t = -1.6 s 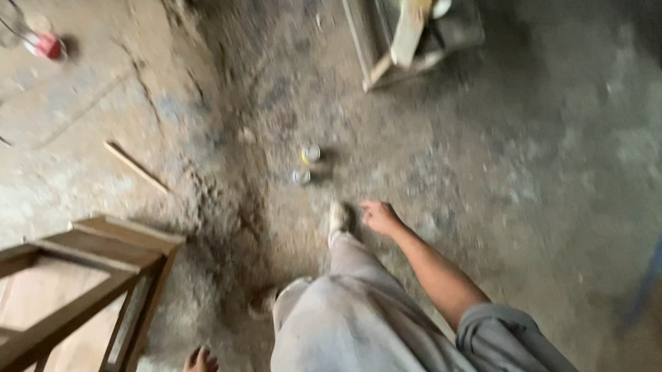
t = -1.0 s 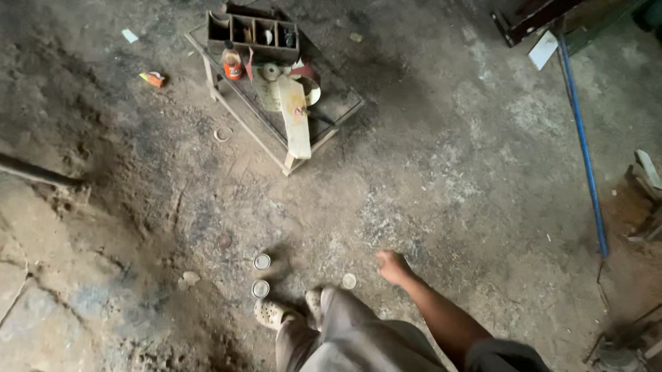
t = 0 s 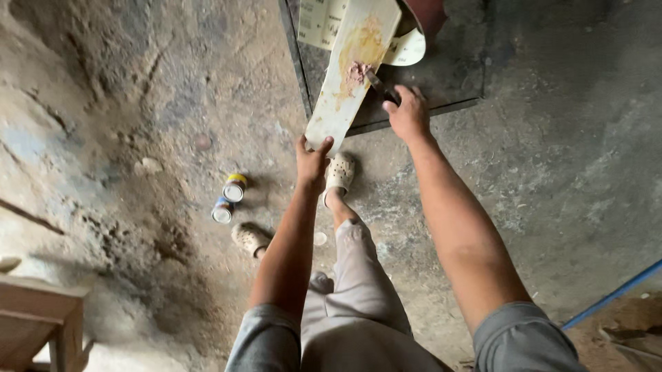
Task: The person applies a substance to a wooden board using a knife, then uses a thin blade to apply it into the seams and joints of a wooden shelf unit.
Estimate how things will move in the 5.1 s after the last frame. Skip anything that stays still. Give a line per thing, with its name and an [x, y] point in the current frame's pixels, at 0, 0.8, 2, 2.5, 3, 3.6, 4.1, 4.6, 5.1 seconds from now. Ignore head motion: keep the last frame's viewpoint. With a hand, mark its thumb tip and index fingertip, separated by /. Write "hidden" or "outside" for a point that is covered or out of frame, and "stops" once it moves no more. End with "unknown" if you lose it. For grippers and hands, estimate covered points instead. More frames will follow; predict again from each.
pale wooden mixing board: [352, 72] [277, 348] outside outside outside outside outside outside outside
black-handled knife: [384, 89] hidden outside outside outside outside outside outside hidden
left hand: [330, 140]/[310, 134] [305, 274]/[304, 258] outside outside outside outside outside outside outside
right hand: [387, 103]/[395, 91] [418, 193]/[419, 184] outside outside outside outside outside outside outside

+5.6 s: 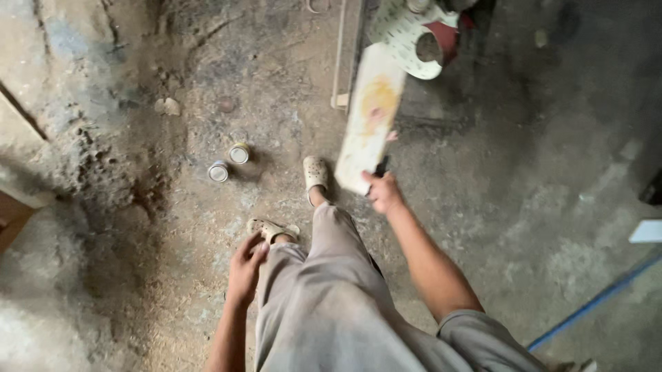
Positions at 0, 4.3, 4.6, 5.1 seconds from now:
pale wooden mixing board: [370, 119] outside stops
black-handled knife: [383, 164] hidden outside [176, 334]
wooden shelf unit: [14, 215] outside outside outside
left hand: [265, 247]/[260, 233] outside outside outside
right hand: [363, 173]/[364, 171] outside outside [182, 346]/[179, 338]

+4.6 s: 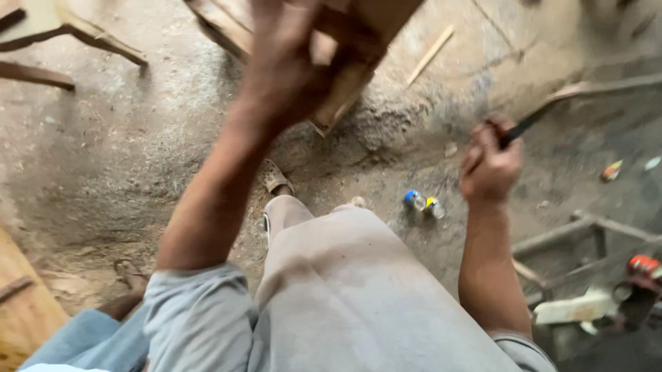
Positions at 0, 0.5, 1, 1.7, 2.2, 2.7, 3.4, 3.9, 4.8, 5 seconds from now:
black-handled knife: [525, 123] [448, 208] [392, 118] [384, 38] [378, 31] stops
wooden shelf unit: [326, 46] outside stops
left hand: [402, 68]/outside [330, 152]/[327, 137] [302, 73]/[294, 40] [309, 66]/[294, 19] [311, 65]/[294, 20] [310, 64]/[292, 20] [310, 65]/[293, 20] stops
right hand: [487, 130]/[492, 120] [444, 219]/[442, 211] [395, 125]/[396, 119] [381, 49]/[384, 43] [378, 45]/[376, 39] [379, 45]/[379, 40] [381, 42]/[378, 37] [382, 46]/[384, 40] [384, 42]/[391, 35] [381, 42]/[383, 36]

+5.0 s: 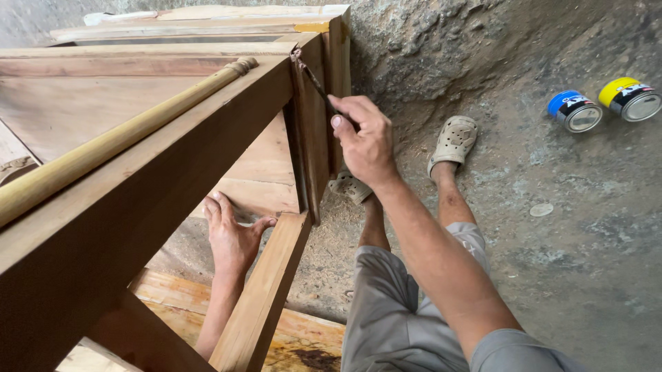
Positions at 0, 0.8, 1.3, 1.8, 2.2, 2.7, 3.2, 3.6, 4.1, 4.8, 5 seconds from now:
black-handled knife: [322, 92] [327, 93] [334, 98] [331, 91] [319, 96] [329, 89] [319, 94] [320, 84] [322, 87] [323, 91] [327, 95]
left hand: [277, 221]/[214, 194] [276, 222]/[214, 195] [276, 223]/[213, 193] [276, 224]/[213, 194] [275, 223]/[212, 193] [274, 223]/[208, 193] [275, 224]/[211, 195] [261, 242]/[216, 221] [307, 36]/[302, 13] outside outside
right hand: [335, 116]/[329, 99] [335, 118]/[337, 97] [341, 119]/[347, 93] [348, 116]/[339, 95] [329, 125]/[320, 105] [342, 122]/[337, 98] [335, 123]/[327, 107] [337, 112]/[331, 91] [323, 120]/[313, 97] [329, 113]/[323, 92] [331, 116]/[326, 93]

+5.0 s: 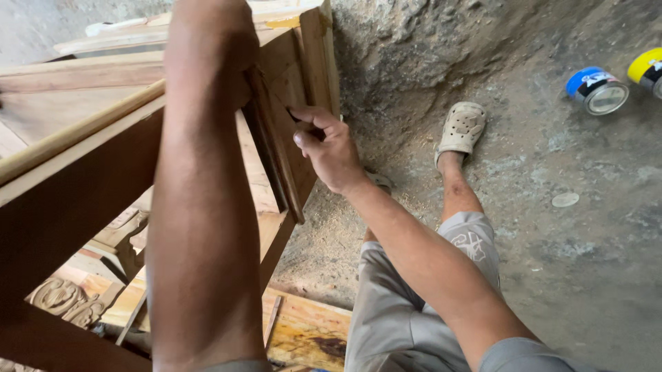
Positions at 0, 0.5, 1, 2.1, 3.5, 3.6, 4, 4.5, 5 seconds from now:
black-handled knife: [291, 114] [286, 112] [292, 120] [283, 124] [246, 111] [246, 113] [251, 116] [260, 121] [251, 129]
left hand: [239, 19]/[241, 15] [236, 24]/[241, 26] [238, 19]/[243, 28] [232, 30]/[241, 45] [250, 160]/[202, 145] [254, 162]/[200, 146] [264, 164]/[201, 147] [255, 161]/[197, 146] [255, 161]/[191, 150]
right hand: [296, 133]/[289, 112] [294, 135]/[286, 112] [302, 145]/[292, 123] [290, 148]/[285, 125] [256, 151]/[250, 119] [257, 154]/[251, 121] [262, 153]/[256, 121] [274, 146]/[261, 124] [274, 158]/[262, 133]

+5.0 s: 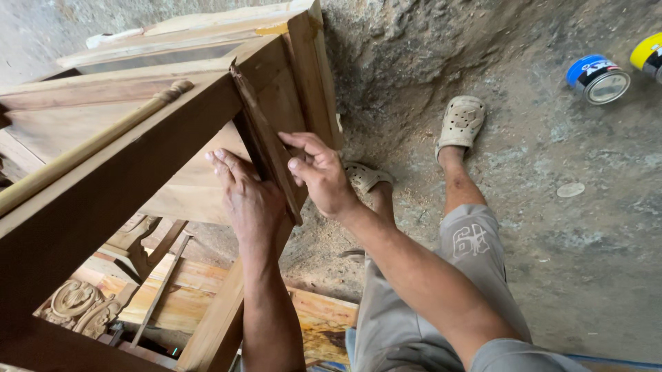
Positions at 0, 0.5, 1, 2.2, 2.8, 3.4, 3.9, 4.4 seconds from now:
black-handled knife: [273, 132] [283, 117] [517, 187] outside outside [643, 253] [405, 210] [322, 130]
left hand: [275, 163]/[217, 151] [277, 153]/[223, 134] [338, 145]/[311, 104] outside outside [437, 246]/[433, 222] [329, 236]/[319, 211] [209, 24]/[228, 10]
right hand: [293, 161]/[283, 136] [305, 151]/[298, 130] [522, 214]/[526, 197] outside outside [657, 281]/outside [421, 231]/[415, 214] [330, 151]/[328, 134]

